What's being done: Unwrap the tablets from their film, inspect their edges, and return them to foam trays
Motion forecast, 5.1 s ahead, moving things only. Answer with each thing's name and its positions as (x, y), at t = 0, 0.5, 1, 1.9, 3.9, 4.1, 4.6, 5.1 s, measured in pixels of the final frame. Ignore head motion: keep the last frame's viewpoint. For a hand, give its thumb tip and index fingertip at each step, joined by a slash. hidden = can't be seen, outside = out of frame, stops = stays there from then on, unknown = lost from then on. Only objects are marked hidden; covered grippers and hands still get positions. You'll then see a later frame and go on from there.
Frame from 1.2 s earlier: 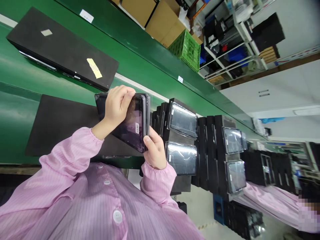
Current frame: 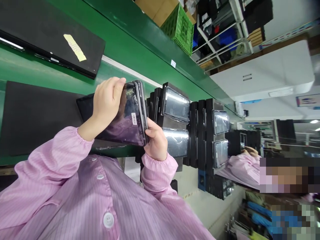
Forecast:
grey tablet: (142, 112) (140, 114) (133, 127) (128, 135) (104, 122) (105, 123) (110, 126) (115, 145)
grey tablet: (119, 115) (119, 117) (115, 128) (110, 137) (97, 123) (98, 123) (102, 126) (108, 146)
left hand: (123, 79)/(124, 91) (119, 78)/(123, 91) (107, 86)/(119, 94) (103, 88)/(117, 94) (96, 60)/(109, 76) (89, 55)/(110, 75) (95, 63)/(115, 80) unknown
right hand: (145, 130)/(132, 120) (139, 133)/(131, 121) (139, 136)/(125, 128) (135, 146)/(118, 135) (85, 167)/(92, 132) (100, 162)/(98, 130) (108, 150)/(99, 135) (115, 136)/(117, 110)

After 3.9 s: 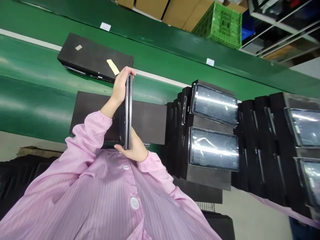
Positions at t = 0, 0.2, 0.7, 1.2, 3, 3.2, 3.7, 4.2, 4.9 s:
grey tablet: (130, 112) (131, 112) (134, 113) (137, 124) (121, 129) (126, 115) (124, 113) (126, 112) (125, 114)
grey tablet: (125, 112) (125, 112) (128, 113) (131, 124) (116, 128) hidden hidden hidden hidden
clear plastic film: hidden hidden hidden hidden hidden (127, 114) (124, 113) (89, 133) (125, 113)
right hand: (114, 147)/(121, 122) (125, 142)/(125, 121) (132, 135)/(126, 123) (137, 117)/(139, 99) (128, 113)/(119, 119) (136, 110)/(133, 116) (136, 113)/(138, 117) (93, 157)/(98, 157) (139, 119)/(144, 113)

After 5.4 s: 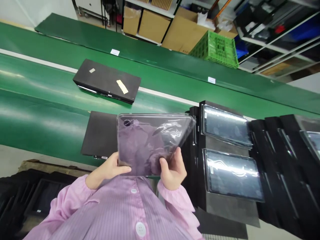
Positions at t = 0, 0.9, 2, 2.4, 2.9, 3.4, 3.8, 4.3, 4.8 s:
grey tablet: (150, 145) (166, 154) (143, 158) (179, 138) (149, 138) stops
grey tablet: hidden (126, 127) (116, 147) (105, 132) (111, 133) (122, 140) (118, 134) (117, 128) (120, 132)
clear plastic film: (153, 145) (145, 181) (141, 157) (174, 133) hidden hidden hidden hidden hidden
clear plastic film: hidden (121, 127) (115, 147) (105, 130) (111, 132) (125, 138) (117, 134) (59, 171) (70, 137)
left hand: (132, 170)/(132, 158) (133, 184)/(134, 170) (120, 157)/(118, 156) (98, 142)/(97, 138) (104, 144)/(105, 141) (107, 158)/(110, 153) (107, 149)/(111, 144) (105, 147)/(105, 142) unknown
right hand: (160, 157)/(172, 148) (181, 181)/(180, 192) (153, 153)/(152, 153) (175, 141)/(174, 137) (140, 136)/(138, 133) (144, 143)/(146, 143) (126, 143)/(122, 142) (69, 197)/(72, 199) (84, 168)/(84, 169)

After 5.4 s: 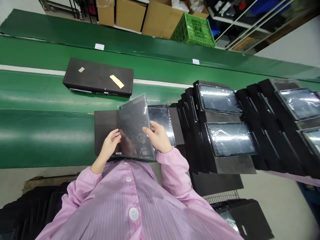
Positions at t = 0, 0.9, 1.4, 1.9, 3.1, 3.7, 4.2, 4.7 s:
grey tablet: (162, 121) (162, 121) (165, 126) (268, 144) (245, 143) stops
grey tablet: (135, 130) (121, 130) (117, 130) (179, 98) (230, 101) stops
black foam tray: (107, 127) (137, 128) (133, 127) (196, 119) (236, 121) stops
clear plastic film: hidden hidden hidden (123, 134) (123, 134) (114, 132) (85, 171) (109, 141)
left hand: (121, 135)/(120, 131) (116, 137)/(112, 132) (101, 137)/(93, 142) (167, 74)/(145, 78) (125, 154)/(123, 147) (109, 165)/(113, 158) (108, 162)/(112, 158) (116, 158)/(115, 152)
right hand: (142, 128)/(140, 127) (173, 126)/(181, 122) (175, 124)/(183, 124) (289, 168)/(265, 164) (147, 119)/(145, 114) (118, 141)/(117, 143) (94, 195)/(98, 188) (120, 148)/(120, 146)

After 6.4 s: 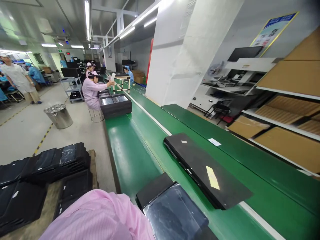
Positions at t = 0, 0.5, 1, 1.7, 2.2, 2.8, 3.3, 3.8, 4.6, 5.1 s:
grey tablet: (175, 215) (175, 215) (175, 215) (175, 215) (175, 215) (173, 211) (169, 189) (205, 228) (203, 226) (207, 236)
grey tablet: outside outside outside outside outside outside (176, 216) (194, 230) (192, 220) (196, 228)
clear plastic film: hidden hidden outside outside outside outside (175, 216) hidden hidden hidden

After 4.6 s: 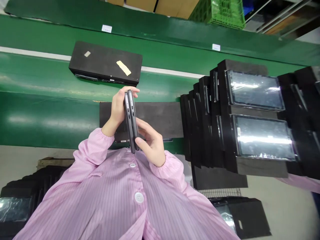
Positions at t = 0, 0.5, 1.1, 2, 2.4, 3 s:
grey tablet: (134, 120) (138, 122) (159, 120) (165, 125) (162, 124) (158, 124)
grey tablet: (129, 121) (133, 123) (146, 121) (151, 124) stops
left hand: (119, 87)/(138, 93) (128, 86)/(144, 95) (152, 87)/(150, 96) (158, 93)/(154, 101) (154, 91)/(150, 100) (147, 89)/(146, 99)
right hand: (135, 138)/(134, 120) (141, 134)/(138, 125) (159, 132)/(156, 122) (162, 131)/(159, 128) (160, 132)/(157, 125) (162, 129)/(154, 123)

